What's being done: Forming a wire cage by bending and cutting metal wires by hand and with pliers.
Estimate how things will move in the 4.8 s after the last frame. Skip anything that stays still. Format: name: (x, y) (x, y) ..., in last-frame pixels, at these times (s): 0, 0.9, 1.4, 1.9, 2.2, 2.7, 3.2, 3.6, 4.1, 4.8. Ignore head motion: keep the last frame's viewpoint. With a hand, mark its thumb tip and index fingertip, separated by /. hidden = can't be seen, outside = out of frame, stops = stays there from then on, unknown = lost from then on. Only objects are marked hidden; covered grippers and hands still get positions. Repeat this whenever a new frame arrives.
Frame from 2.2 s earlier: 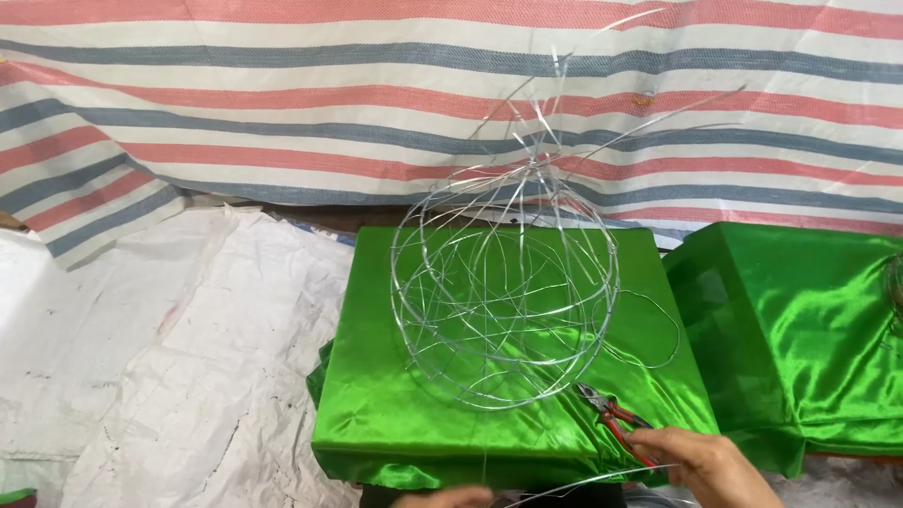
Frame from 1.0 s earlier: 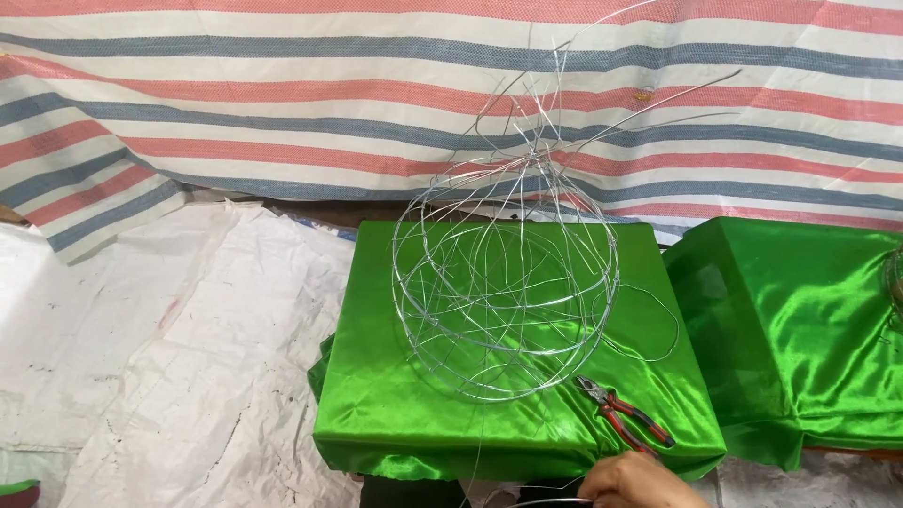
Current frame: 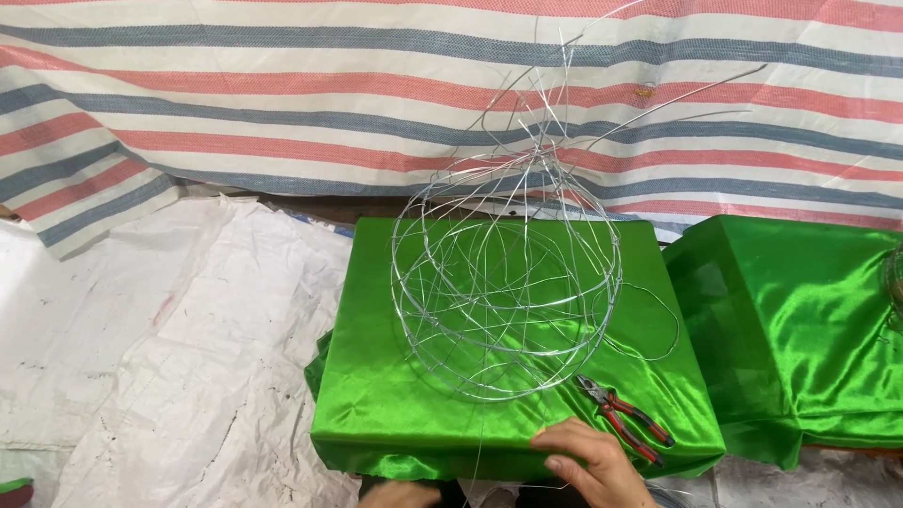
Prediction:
right hand: (546, 462)/(531, 444) (537, 394)/(543, 377) (534, 357)/(531, 347) (524, 351)/(521, 347) (509, 356)/(506, 350) (519, 350)/(518, 343) (505, 397)/(503, 388) (482, 380)/(480, 382) (482, 385)/(481, 385) (494, 384)/(495, 396)

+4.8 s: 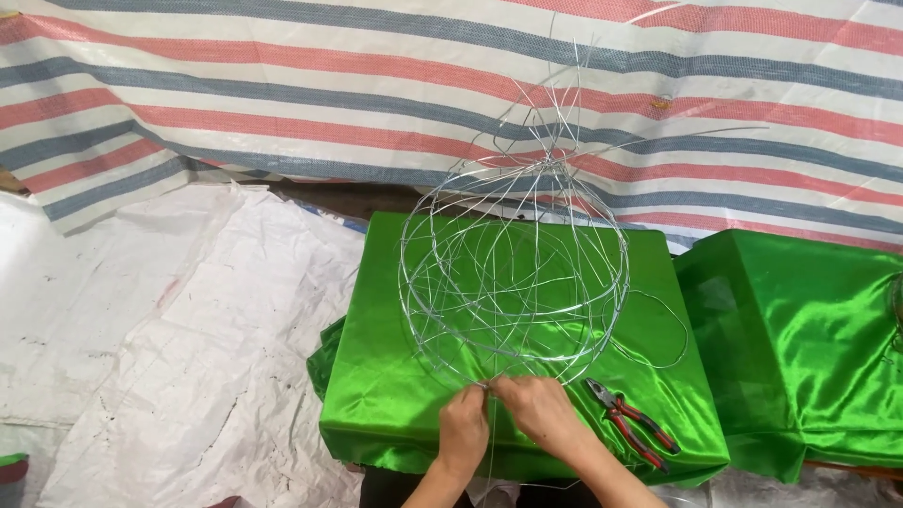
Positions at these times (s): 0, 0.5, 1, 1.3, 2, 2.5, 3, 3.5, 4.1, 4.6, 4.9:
left hand: (489, 392)/(490, 390) (490, 392)/(491, 404) (484, 394)/(488, 379) (465, 394)/(469, 378) (521, 314)/(525, 301) (509, 313)/(518, 303) (503, 312)/(513, 306) (516, 316)/(524, 299) (443, 327)/(432, 302) (507, 348)/(513, 333) (531, 317)/(538, 295)
right hand: (502, 381)/(502, 394) (508, 382)/(496, 397) (498, 388)/(503, 379) (535, 393)/(533, 377) (576, 329)/(576, 316) (546, 301)/(546, 305) (539, 302)/(529, 307) (621, 364)/(616, 349) (588, 419)/(581, 401) (604, 421)/(593, 404) (626, 431)/(624, 419)

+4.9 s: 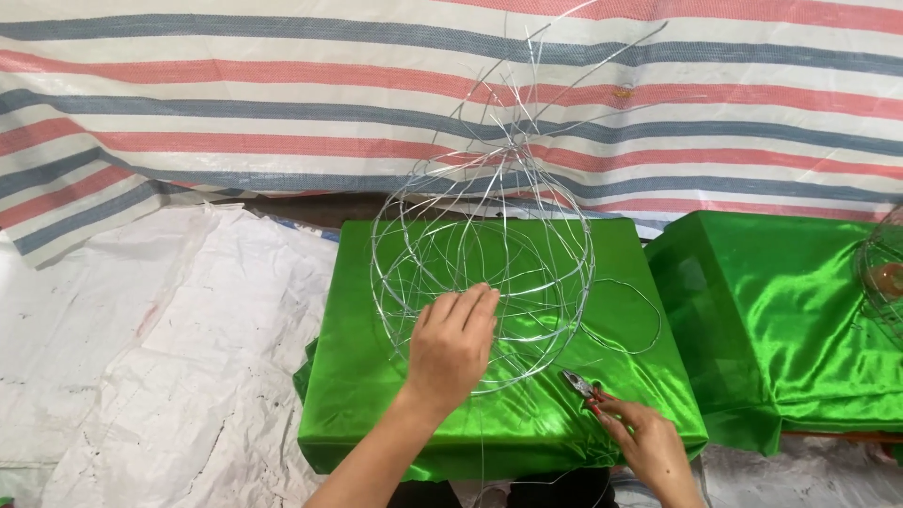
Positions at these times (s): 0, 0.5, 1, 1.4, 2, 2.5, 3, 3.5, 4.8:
red-handled pliers: (595, 401) (602, 397) (620, 409) (666, 406) (563, 404) (532, 394) (541, 381) (643, 354) (573, 366)
left hand: (491, 314)/(495, 292) (498, 317)/(489, 301) (477, 307)/(488, 295) (483, 315)/(484, 301) (487, 314)/(488, 304) (467, 306)/(483, 283) (483, 323)/(482, 305) (420, 336)/(414, 314) (466, 293)/(460, 250)
right hand: (603, 419)/(602, 407) (596, 408)/(611, 408) (620, 410)/(614, 419) (650, 441)/(623, 426) (582, 468)/(554, 432) (540, 449)/(528, 426) (530, 436)/(519, 406) (620, 381)/(625, 365) (488, 289)/(498, 304)

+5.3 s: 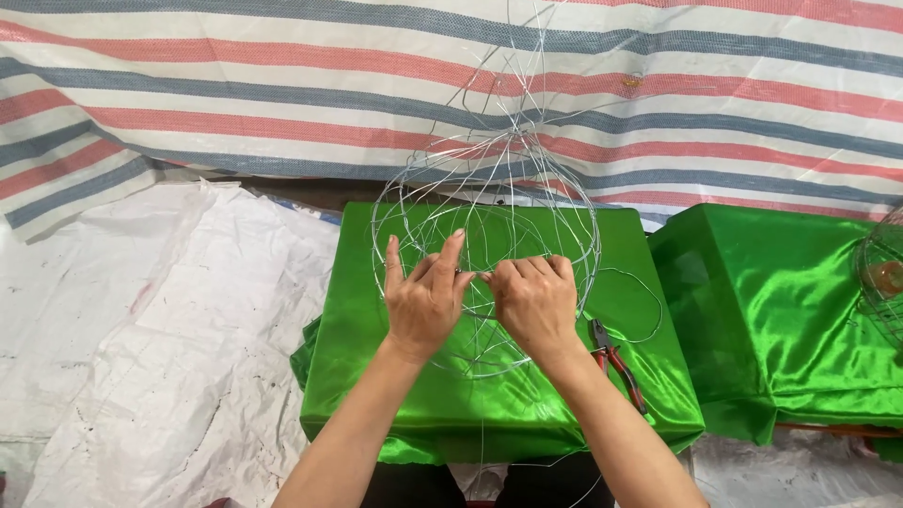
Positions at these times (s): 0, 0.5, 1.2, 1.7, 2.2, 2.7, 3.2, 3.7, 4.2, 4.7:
round silver wire cage: (487, 250) (493, 249) (490, 246) (482, 242) (487, 242) (490, 238) (489, 234) (476, 220) (468, 211) (479, 235)
left hand: (474, 269)/(459, 229) (417, 286)/(397, 252) (458, 264)/(443, 247) (463, 251)/(441, 242) (425, 252)/(413, 219) (391, 369)/(383, 348) (511, 349)/(505, 314) (481, 257)/(475, 264) (478, 259)/(473, 264) (488, 302)/(488, 296)
right hand: (498, 271)/(504, 284) (553, 274)/(551, 257) (473, 268)/(483, 260) (495, 260)/(487, 260) (516, 272)/(504, 261) (567, 345)/(565, 331) (542, 364)/(536, 352) (570, 378)/(562, 367) (551, 378)/(542, 367) (479, 335)/(471, 321)

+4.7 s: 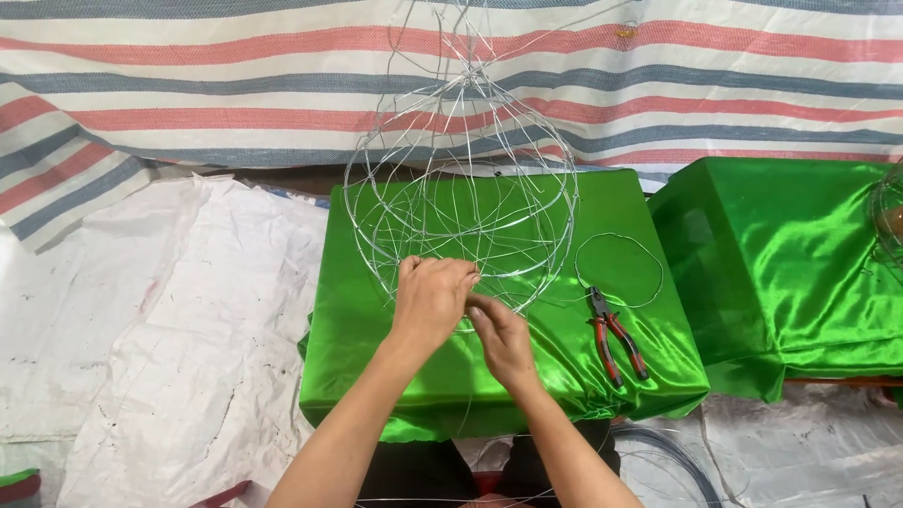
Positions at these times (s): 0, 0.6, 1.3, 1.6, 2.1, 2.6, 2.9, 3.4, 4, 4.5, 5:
round silver wire cage: (461, 206) (461, 208) (466, 198) (456, 201) (423, 179) (446, 205) (461, 211) stops
left hand: (475, 276)/(476, 270) (462, 289)/(469, 274) (469, 301)/(470, 283) (445, 280)/(455, 283) (364, 245)/(381, 251) (426, 290)/(437, 298) (446, 298)/(456, 307) (444, 277)/(459, 305) (447, 276)/(458, 270) (444, 281)/(448, 264) (444, 281)/(448, 264)
right hand: (470, 310)/(460, 296) (460, 302)/(454, 301) (470, 314)/(467, 303) (525, 310)/(517, 299) (538, 312)/(530, 305) (514, 319)/(504, 311) (481, 293)/(472, 282) (466, 288)/(459, 276) (604, 350)/(618, 349) (511, 327)/(506, 320) (553, 312)/(549, 306)

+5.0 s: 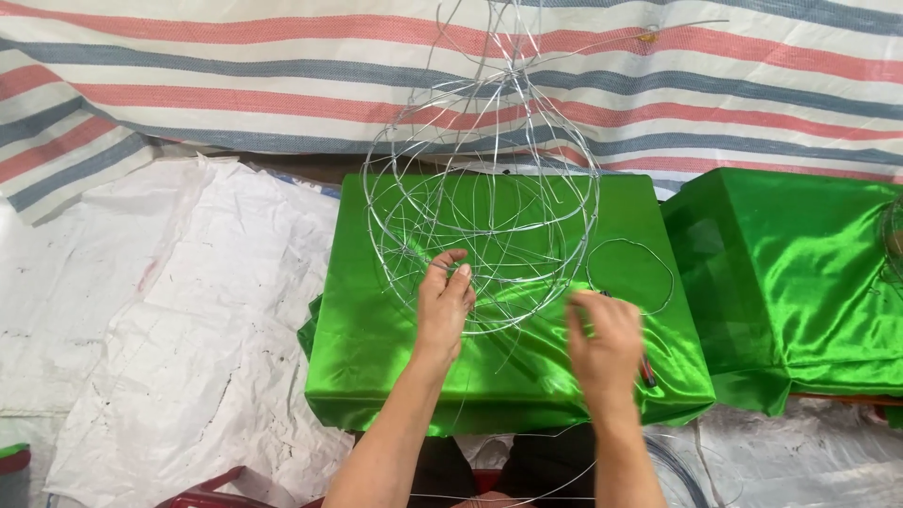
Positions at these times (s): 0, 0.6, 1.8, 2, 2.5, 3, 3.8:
red-handled pliers: (643, 364) (623, 328) (520, 303) (519, 301) (515, 297) (521, 297) (506, 311)
right hand: (570, 306)/(567, 300) (622, 345)/(629, 346) (532, 350)/(531, 332) (533, 351)/(533, 338) (542, 335)/(542, 322) (543, 333)/(540, 315) (504, 365)/(491, 340)

